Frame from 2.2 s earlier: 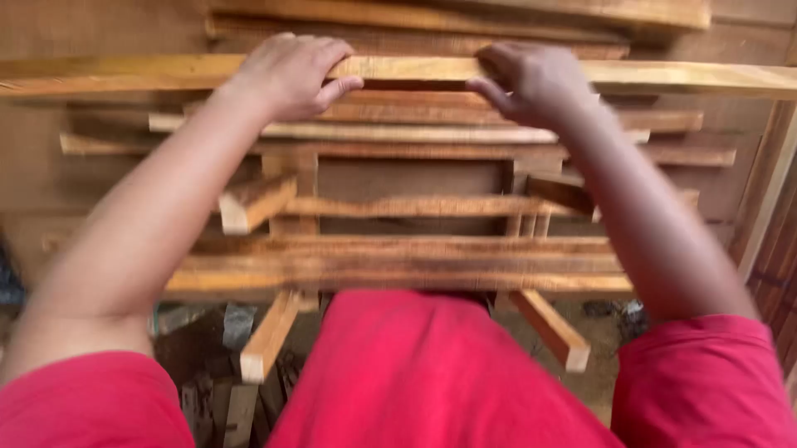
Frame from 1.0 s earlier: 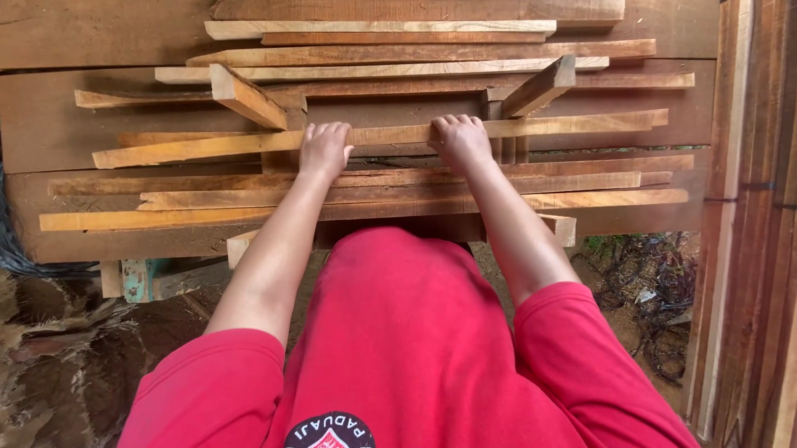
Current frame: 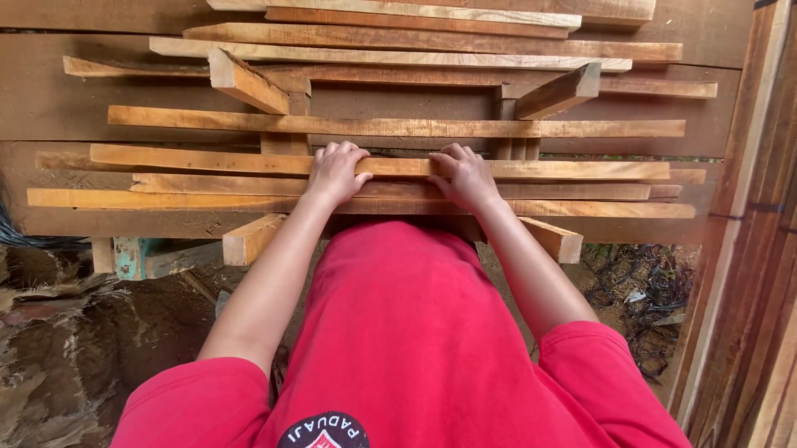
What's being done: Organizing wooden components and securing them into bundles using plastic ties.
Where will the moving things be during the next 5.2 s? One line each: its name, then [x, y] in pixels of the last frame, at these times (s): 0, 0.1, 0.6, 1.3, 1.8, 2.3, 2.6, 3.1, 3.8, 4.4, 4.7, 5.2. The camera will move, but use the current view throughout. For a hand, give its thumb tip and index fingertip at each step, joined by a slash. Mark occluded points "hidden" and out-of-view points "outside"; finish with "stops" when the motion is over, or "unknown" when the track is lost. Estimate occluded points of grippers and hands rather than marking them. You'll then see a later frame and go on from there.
tapered brown wooden slat: outside outside outside outside outside outside outside outside outside [414, 145] [400, 178] [395, 229]
left hand: [366, 177]/[365, 158] [367, 176]/[366, 158] [378, 199]/[363, 159] [379, 201]/[365, 161] [399, 180]/[368, 164] [416, 84]/[405, 86] outside outside [357, 8]/outside [351, 152]/[346, 128] [356, 186]/[352, 162] [351, 237]/[347, 213]
right hand: [432, 180]/[433, 158] [432, 179]/[434, 159] [427, 182]/[434, 161] [427, 179]/[432, 161] [426, 169]/[438, 166] [438, 62]/[441, 66] outside outside [497, 25]/outside [472, 163]/[473, 130] [457, 192]/[458, 168] [447, 238]/[448, 215]

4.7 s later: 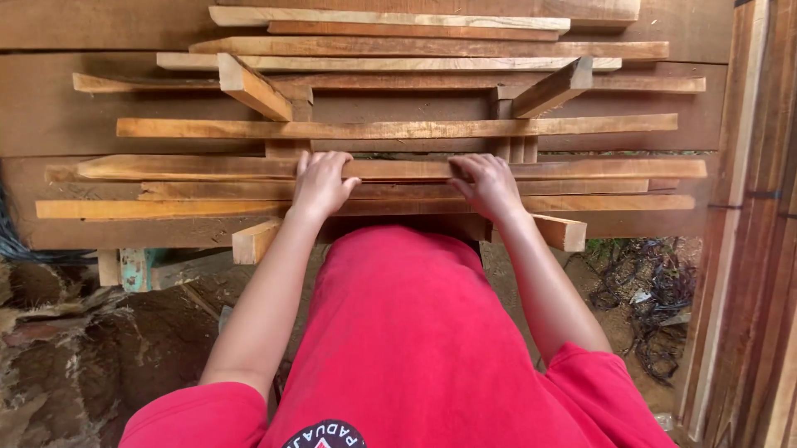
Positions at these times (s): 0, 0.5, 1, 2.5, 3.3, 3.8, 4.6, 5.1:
tapered brown wooden slat: [396, 169] [393, 216] stops
wooden slat with dark bark streak: [398, 129] [398, 129] [398, 129] [398, 129] [398, 129] [398, 129] [400, 166] [394, 194]
left hand: [354, 184]/[349, 161] [350, 232]/[345, 209] [348, 227]/[349, 201] [368, 227]/[367, 204] [372, 228]/[376, 205] [392, 164]/[381, 149] [377, 180]/[363, 160] [376, 208]/[365, 188]
right hand: [453, 185]/[452, 161] [445, 230]/[445, 207] [446, 225]/[442, 200] [430, 224]/[436, 203] [427, 228]/[424, 203] [416, 153]/[434, 130] [433, 178]/[441, 153] [427, 204]/[432, 184]

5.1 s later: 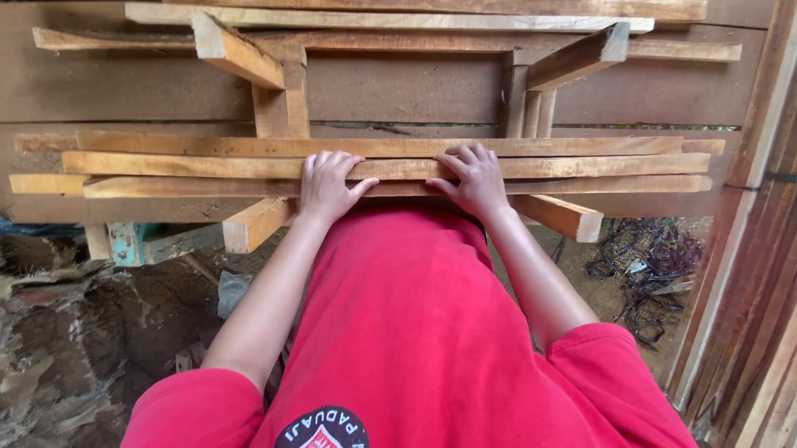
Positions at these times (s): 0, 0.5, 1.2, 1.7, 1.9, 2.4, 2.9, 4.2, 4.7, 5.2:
wooden slat with dark bark streak: [394, 168] [394, 170] [394, 169] [393, 165] [395, 165] [395, 103] [397, 113] [401, 105] stops
left hand: [373, 183]/[362, 160] [371, 183]/[365, 165] [371, 183]/[368, 163] [373, 178]/[370, 157] [373, 173]/[369, 155] [372, 118]/[368, 92] [374, 109]/[364, 106] outside outside outside
right hand: [429, 181]/[436, 159] [439, 185]/[444, 162] [428, 182]/[429, 161] [430, 179]/[432, 155] [433, 174]/[432, 156] [431, 113]/[432, 94] [421, 108]/[433, 103] outside outside outside

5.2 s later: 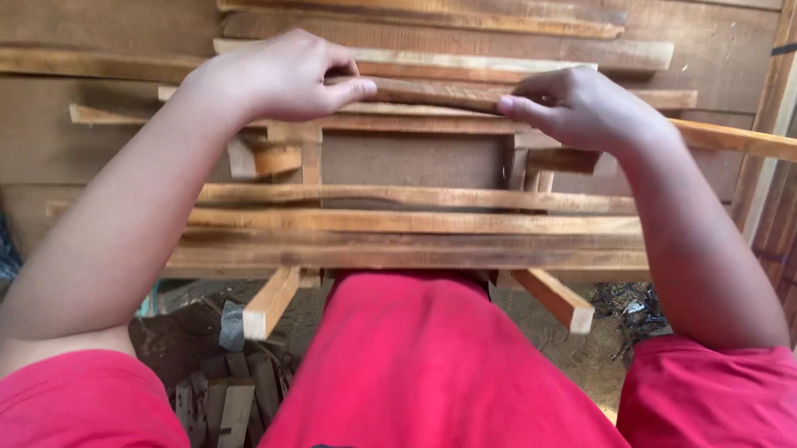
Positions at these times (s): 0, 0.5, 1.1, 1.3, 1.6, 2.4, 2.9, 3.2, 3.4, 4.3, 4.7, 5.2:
tapered brown wooden slat: [401, 259] [401, 259] [401, 259] [401, 259] [401, 259] [401, 259] [401, 259] [401, 259] [401, 259] [400, 277] stops
wooden slat with dark bark streak: [401, 197] [401, 197] [401, 197] [401, 197] [401, 197] [397, 219] [400, 242] stops
long dark reddish wooden slat: [398, 92] [394, 264] [351, 277] [359, 276] [359, 279] [355, 278] [355, 278] [355, 278] [355, 278] [357, 270] [352, 263] [357, 264]
left hand: [369, 87]/[342, 88] [372, 268]/[365, 242] [369, 266]/[367, 252] [373, 270]/[366, 251] [373, 274]/[366, 254] [379, 250]/[371, 231] [393, 255]/[378, 232] [395, 260]/[378, 241] [395, 262]/[379, 235] [396, 297]/[391, 237] [386, 284]/[392, 232] [386, 286]/[392, 232]
right hand: [500, 109]/[516, 106] [482, 266]/[492, 242] [443, 276]/[452, 257] [443, 276]/[451, 258] [444, 270]/[452, 258] [417, 235]/[441, 216] [424, 260]/[431, 237] [421, 262]/[428, 241] [421, 261]/[429, 240] [410, 305]/[420, 237] [426, 290]/[418, 235] [426, 291]/[417, 236]

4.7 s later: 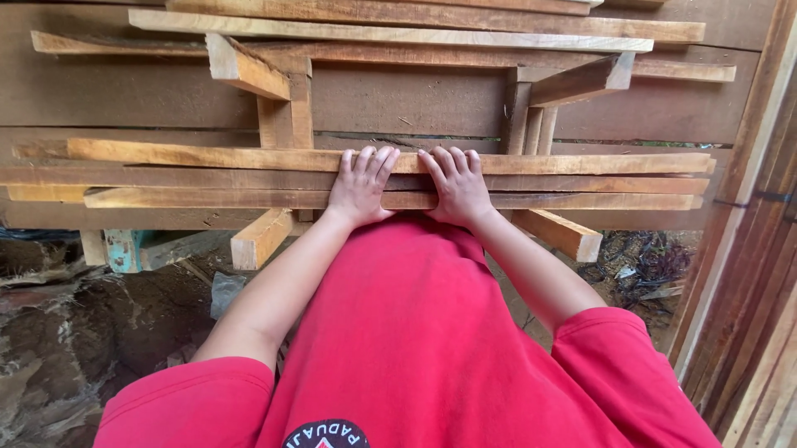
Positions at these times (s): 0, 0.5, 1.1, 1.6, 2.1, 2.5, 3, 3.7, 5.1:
tapered brown wooden slat: [398, 200] [401, 199] [404, 198] [404, 198] [402, 198] [402, 195] [396, 197] [397, 195] [413, 192]
wooden slat with dark bark streak: [398, 162] [403, 162] [404, 161] [407, 159] [407, 159] [407, 159] [398, 159] [397, 158] [418, 151]
long dark reddish wooden slat: [355, 180] [359, 181] [363, 180] [363, 180] [364, 178] [363, 176] [358, 179] [358, 176] [372, 175]
left hand: [388, 210]/[395, 150] [388, 210]/[396, 148] [395, 182]/[384, 152] [420, 206]/[398, 142] [420, 211]/[404, 144] [396, 207]/[402, 143] [366, 164]/[364, 179] [377, 174]/[376, 196] [439, 162]/[421, 146]
right hand: [429, 212]/[421, 149] [429, 212]/[421, 149] [417, 175]/[425, 153] [418, 161]/[430, 159] [413, 182]/[424, 142] [420, 198]/[435, 144] [395, 164]/[422, 159] [396, 163]/[424, 159] [421, 200]/[438, 136]

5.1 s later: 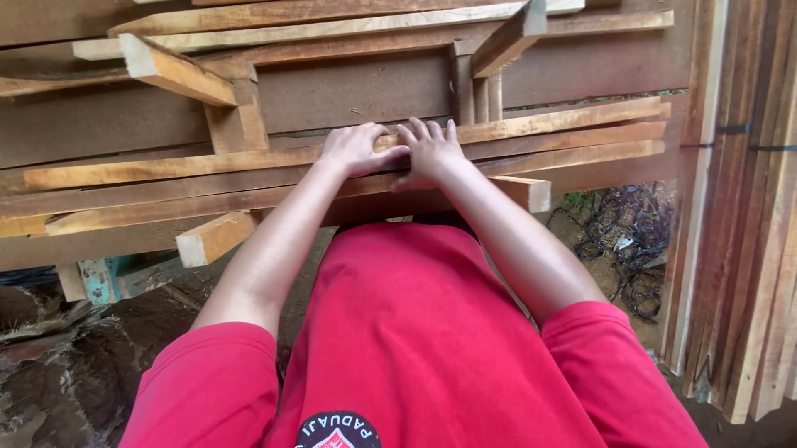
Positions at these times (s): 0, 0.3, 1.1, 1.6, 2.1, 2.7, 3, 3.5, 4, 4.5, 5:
tapered brown wooden slat: [380, 183] [396, 164] [396, 164] [396, 164] [396, 164] [396, 164] [396, 164] [392, 161] [394, 161] [397, 162] [390, 165]
wooden slat with dark bark streak: [380, 143] [391, 145] [363, 134] [395, 120] [398, 118] [396, 122] [393, 120] [396, 120] [395, 120] [387, 122] [389, 123]
long dark reddish wooden slat: [342, 174] [350, 172] [324, 162] [350, 146] [353, 145] [352, 148] [359, 145] [356, 144] stops
left hand: [402, 150]/[385, 138] [424, 135]/[405, 136] [525, 169]/[488, 126] [535, 159]/[498, 98] [546, 152]/[503, 107] [546, 153]/[506, 104] [548, 154]/[509, 101] [549, 154]/[511, 103] [551, 151]/[514, 102] [541, 149]/[512, 103] [548, 137]/[510, 114]
right hand: [393, 191]/[401, 126] [448, 108]/[466, 74] [638, 104]/[632, 110] [614, 121]/[594, 138] [618, 136]/[605, 146] [622, 140]/[614, 144] [638, 122]/[627, 125] [617, 131]/[614, 123] [616, 140]/[622, 121] [632, 135]/[630, 122] [608, 130]/[610, 132]

